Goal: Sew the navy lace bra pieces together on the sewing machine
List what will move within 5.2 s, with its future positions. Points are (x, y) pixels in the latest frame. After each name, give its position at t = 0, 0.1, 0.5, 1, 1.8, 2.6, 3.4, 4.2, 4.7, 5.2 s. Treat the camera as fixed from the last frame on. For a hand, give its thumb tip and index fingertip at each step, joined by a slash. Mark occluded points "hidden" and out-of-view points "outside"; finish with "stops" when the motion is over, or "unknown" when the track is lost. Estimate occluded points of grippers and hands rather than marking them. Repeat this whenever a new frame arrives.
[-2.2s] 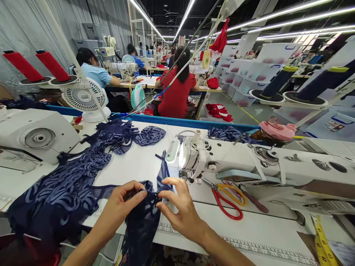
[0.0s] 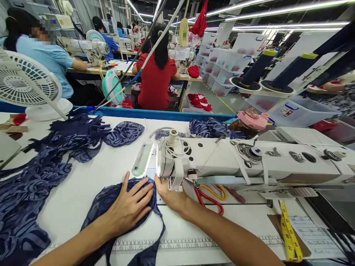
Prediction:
navy lace bra: (118, 207) (118, 205) (121, 206) (125, 203) (127, 203) (133, 193) (134, 191) (137, 188) (138, 187) (138, 185)
left hand: (150, 205)/(155, 192) (151, 205)/(156, 192) (156, 203)/(159, 192) (156, 196)/(161, 190) (157, 199)/(160, 192) (153, 189)/(159, 190) (155, 188)/(161, 187) (157, 192)/(163, 189) (151, 190)/(158, 190) (151, 195)/(161, 193)

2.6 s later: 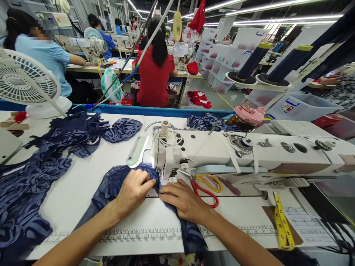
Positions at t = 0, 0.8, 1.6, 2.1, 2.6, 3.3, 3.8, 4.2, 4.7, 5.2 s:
navy lace bra: (130, 185) (132, 183) (134, 181) (136, 179) (136, 178) (136, 177) (135, 175) (135, 175) (131, 178) (128, 174)
left hand: (150, 181)/(156, 182) (152, 180)/(158, 179) (153, 185)/(160, 181) (147, 182)/(155, 182) (148, 187)/(158, 185) (146, 186)/(159, 185) (148, 181)/(158, 178) (149, 183)/(157, 182) (155, 188)/(160, 180) (146, 186)/(156, 184)
right hand: (173, 198)/(160, 197) (174, 198)/(158, 190) (174, 205)/(157, 195) (170, 202)/(155, 194) (170, 206)/(157, 203) (173, 206)/(157, 199) (174, 202)/(157, 195) (174, 203)/(155, 197) (169, 189)/(168, 189) (170, 195)/(161, 192)

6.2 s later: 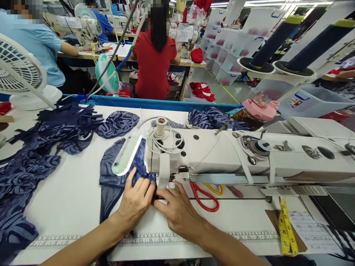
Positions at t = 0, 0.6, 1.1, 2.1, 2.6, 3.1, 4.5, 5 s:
navy lace bra: (125, 174) (123, 171) (120, 166) (119, 169) (115, 160) (109, 157) (114, 218) (123, 213)
left hand: (148, 183)/(152, 182) (147, 188)/(155, 186) (146, 185)/(154, 182) (141, 190)/(157, 184) (139, 184)/(151, 182) (137, 173)/(148, 170) (104, 144)/(115, 139) (151, 185)/(150, 169)
right hand: (169, 206)/(152, 202) (170, 207)/(154, 200) (172, 193)/(159, 189) (168, 190)/(156, 185) (170, 188)/(156, 178) (191, 184)/(181, 173) (147, 208)/(148, 207) (158, 213)/(152, 211)

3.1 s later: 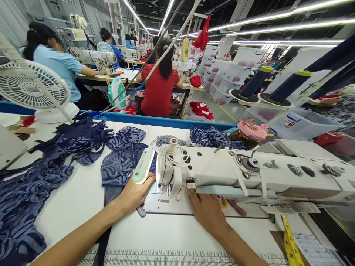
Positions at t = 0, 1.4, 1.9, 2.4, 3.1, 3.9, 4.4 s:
navy lace bra: (119, 168) (121, 231) (130, 226) (122, 198) (121, 194) (113, 244) (116, 202)
left hand: (144, 186)/(153, 183) (118, 157)/(127, 153) (157, 199)/(155, 182) unknown
right hand: (195, 199)/(185, 188) (153, 222)/(154, 222) (164, 227)/(158, 225) (163, 234)/(154, 225) (165, 223)/(159, 210) (144, 215)/(143, 219) (133, 226)/(124, 218)

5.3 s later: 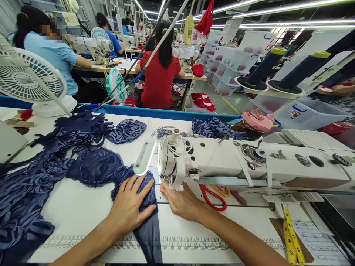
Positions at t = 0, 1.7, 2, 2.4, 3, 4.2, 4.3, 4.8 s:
navy lace bra: (122, 176) (125, 163) (126, 163) (127, 160) (128, 157) (120, 177) stops
scissors with red and yellow handles: (214, 194) (214, 194) (214, 194) (214, 194) (214, 194) (207, 190) stops
left hand: (151, 202)/(153, 181) (150, 197)/(159, 186) (152, 196)/(160, 184) (153, 190)/(161, 181) (152, 186)/(161, 177) (145, 226)/(146, 229) (143, 224)/(144, 230) (140, 220)/(139, 231)
right hand: (166, 190)/(164, 193) (174, 184)/(173, 189) (168, 190)/(161, 183) (164, 202)/(158, 193) (163, 203)/(159, 194) (216, 197)/(208, 185) (219, 195)/(212, 182) (220, 196)/(212, 187)

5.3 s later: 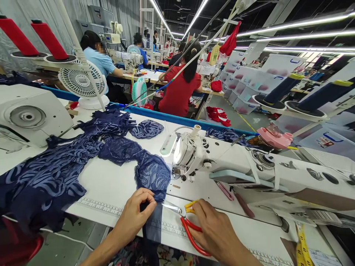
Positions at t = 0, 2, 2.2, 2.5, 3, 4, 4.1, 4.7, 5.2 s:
navy lace bra: (140, 163) hidden (113, 198) (137, 200) (176, 203) (161, 195) (164, 196) (167, 198) (169, 198)
scissors with red and yellow handles: (190, 223) (219, 200) stops

